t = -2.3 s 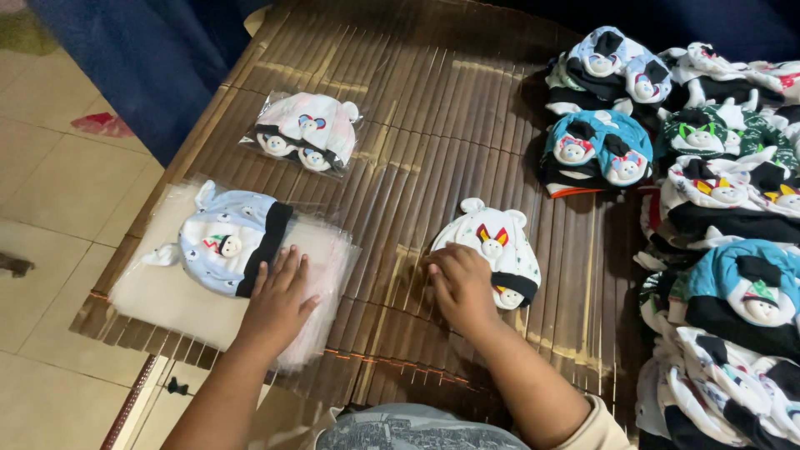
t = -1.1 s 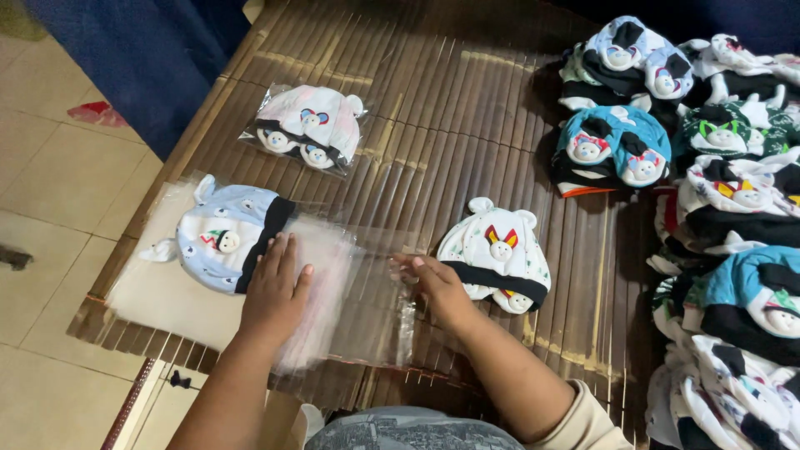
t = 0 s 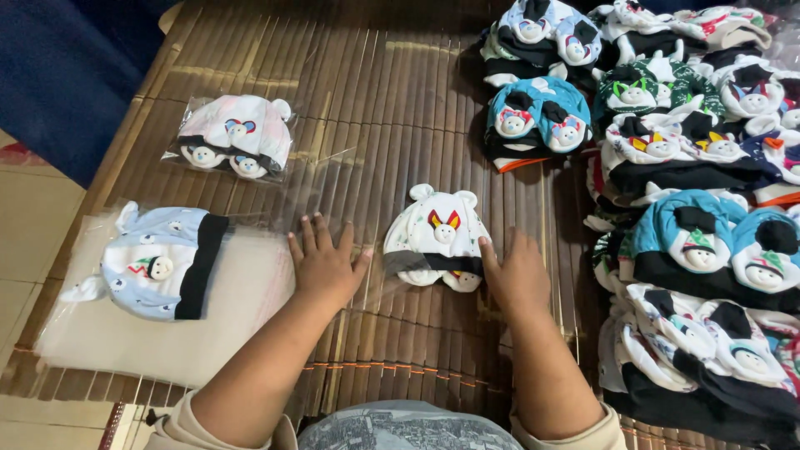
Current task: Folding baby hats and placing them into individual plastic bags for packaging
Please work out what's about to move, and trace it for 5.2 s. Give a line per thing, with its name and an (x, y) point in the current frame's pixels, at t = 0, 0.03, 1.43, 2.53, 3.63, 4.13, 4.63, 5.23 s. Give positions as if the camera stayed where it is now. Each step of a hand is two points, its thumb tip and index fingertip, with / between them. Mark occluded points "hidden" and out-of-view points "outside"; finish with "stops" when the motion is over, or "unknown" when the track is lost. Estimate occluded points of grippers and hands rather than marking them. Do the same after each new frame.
white baby hat with matching booties: (436, 238) (436, 238) (489, 253) (478, 227) (473, 231) (478, 226) (493, 254) (448, 263)
clear plastic bag: (329, 219) (329, 218) (351, 228) (351, 228) (357, 235) (380, 214) (385, 193) (382, 199)
left hand: (369, 254)/(347, 226) (369, 253)/(348, 225) (434, 275)/(461, 264) (452, 266)/(464, 247) (367, 304)/(370, 259) (377, 273)/(387, 238) (400, 243)/(402, 219) (415, 239)/(419, 210)
right hand: (480, 239)/(509, 236) (480, 241)/(508, 242) (501, 256)/(535, 251) (458, 280)/(469, 245) (462, 271)/(470, 241) (478, 270)/(489, 236) (514, 300)/(518, 254) (473, 311)/(475, 268)

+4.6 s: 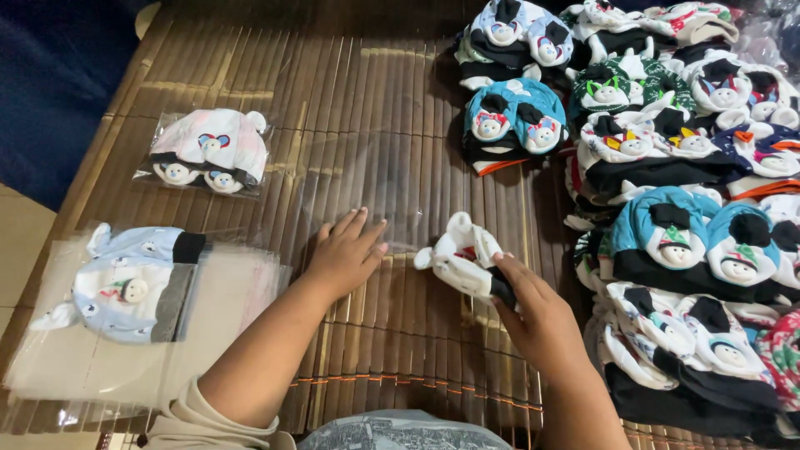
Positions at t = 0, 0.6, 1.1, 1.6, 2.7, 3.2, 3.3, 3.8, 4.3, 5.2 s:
white baby hat with matching booties: (468, 259) (426, 270) (432, 261) (420, 269) (415, 242) (412, 225) (415, 222) (422, 220) (421, 215) (413, 208)
clear plastic bag: (364, 200) (361, 206) (357, 207) (360, 213) (407, 223) (417, 223) (417, 221) (422, 224) (421, 221) (417, 220)
left hand: (381, 250)/(382, 225) (396, 245)/(399, 216) (402, 249)/(411, 219) (410, 253)/(411, 220) (455, 283)/(458, 235) (470, 308)/(471, 242) (456, 304)/(457, 244) (436, 292)/(446, 256) (433, 288)/(443, 253) (430, 300)/(447, 275)
right hand: (494, 303)/(495, 257) (454, 316)/(454, 272) (453, 301)/(461, 265) (432, 309)/(439, 271) (428, 300)/(442, 274) (438, 273)/(449, 233) (439, 268)/(456, 234) (446, 269)/(464, 229) (437, 261)/(458, 218) (412, 265)/(402, 235)

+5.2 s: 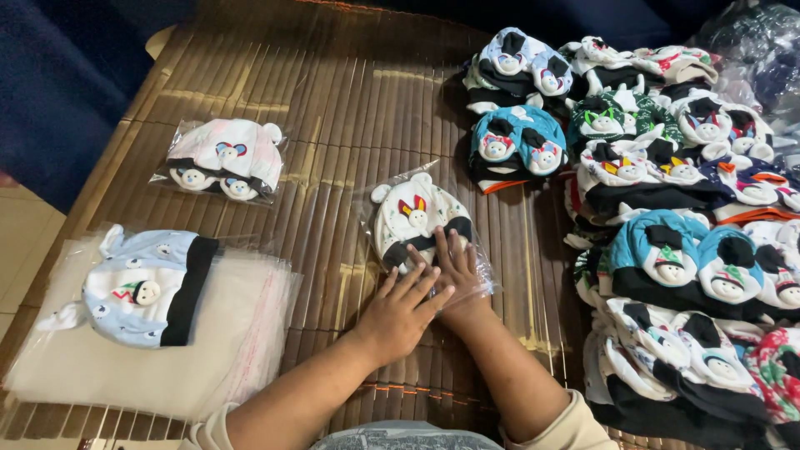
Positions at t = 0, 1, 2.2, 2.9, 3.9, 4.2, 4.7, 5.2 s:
white baby hat with matching booties: (419, 222) (411, 218) (413, 216) (432, 246) (423, 246) stops
clear plastic bag: (424, 234) (418, 237) (420, 237) (429, 275) stops
left hand: (434, 312)/(452, 287) (400, 284)/(392, 250) (372, 259)/(357, 232) (411, 245)/(409, 215) (424, 253)/(419, 212) (424, 253)/(419, 213) (418, 279)/(419, 230) (403, 296)/(409, 249)
right hand: (415, 278)/(407, 248) (443, 332)/(435, 306) (477, 248)/(477, 250) (464, 247)/(471, 234) (430, 250)/(437, 217) (431, 252)/(438, 218) (434, 280)/(442, 237) (448, 306)/(445, 261)

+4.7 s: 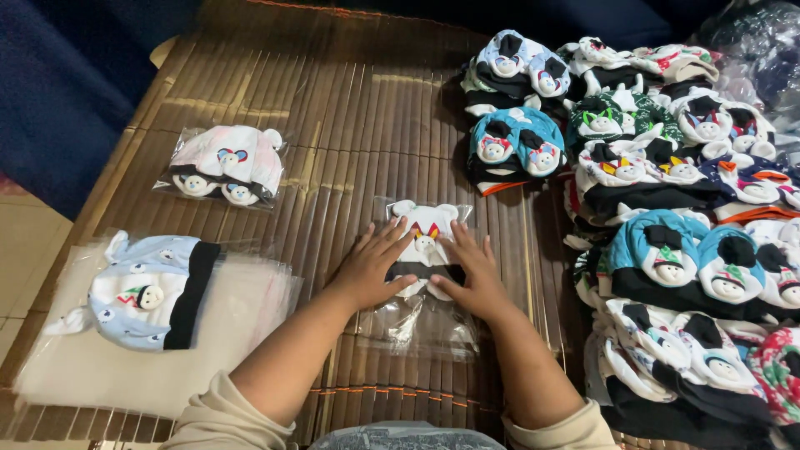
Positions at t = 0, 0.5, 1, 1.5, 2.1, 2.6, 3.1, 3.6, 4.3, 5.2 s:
clear plastic bag: (420, 275) (421, 272) (419, 271) (420, 274) (420, 270) (419, 270) (422, 270) (422, 273) (426, 249) (424, 255)
left hand: (415, 279)/(416, 229) (401, 296)/(406, 249) (399, 300)/(404, 245) (426, 252)/(408, 208) (416, 244)/(400, 202) (364, 281)/(354, 286) (361, 293)/(359, 293) (364, 293)/(367, 289) (365, 276)/(370, 273) (366, 293)/(366, 289)
right hand: (431, 280)/(438, 237) (445, 305)/(442, 261) (445, 310)/(443, 255) (431, 247)/(450, 216) (440, 246)/(461, 215) (479, 294)/(482, 293) (476, 303)/(478, 302) (477, 302)/(476, 301) (490, 291)/(490, 289) (475, 311)/(476, 306)

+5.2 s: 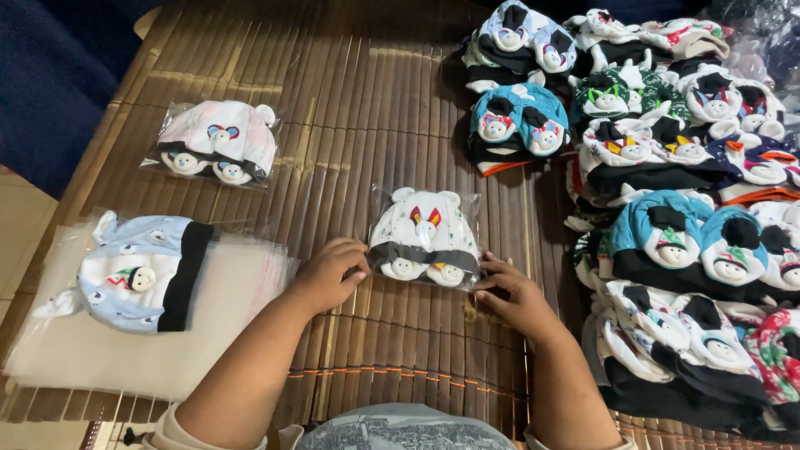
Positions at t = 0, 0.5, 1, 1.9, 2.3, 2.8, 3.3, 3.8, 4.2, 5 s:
left hand: (364, 276)/(365, 272) (367, 278)/(366, 268) (369, 265)/(364, 264) (426, 233)/(432, 199) (428, 234)/(434, 200) (428, 232)/(434, 200) (427, 230)/(432, 199) (425, 232)/(431, 203) (426, 233)/(415, 191) (416, 220)/(403, 191)
right hand: (475, 294)/(476, 288) (477, 277)/(480, 276) (481, 284)/(488, 285) (434, 230)/(446, 204) (434, 234)/(447, 204) (433, 230)/(445, 202) (434, 227)/(444, 202) (433, 230)/(444, 204) (433, 229)/(454, 202) (435, 230)/(458, 207)

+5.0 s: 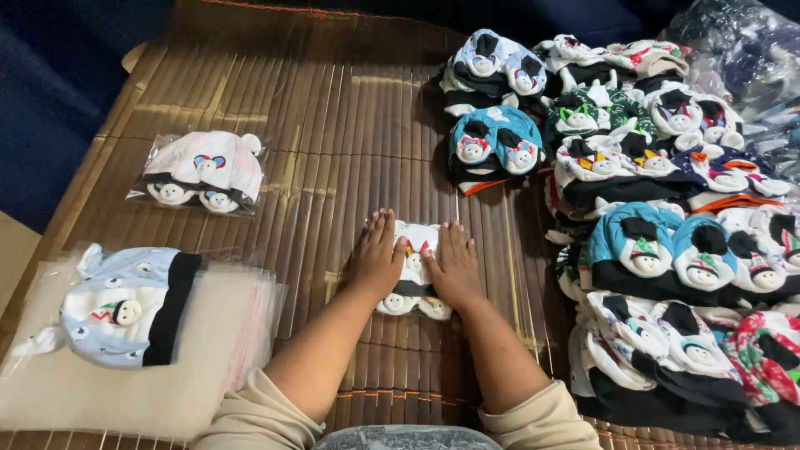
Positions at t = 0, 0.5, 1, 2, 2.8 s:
white baby hat with matching booties: (414, 269) (411, 264) (406, 267) (333, 189) (204, 165)
clear plastic bag: (414, 269) (411, 264) (408, 266) (335, 189) (206, 166)
left hand: (404, 239)/(391, 211) (362, 232)/(365, 223) (367, 264)/(362, 272) (284, 179)/(279, 166) (147, 160)/(136, 151)
right hand: (423, 248)/(445, 224) (414, 293)/(420, 245) (403, 320)/(405, 268) (413, 313)/(427, 270) (411, 316)/(426, 270)

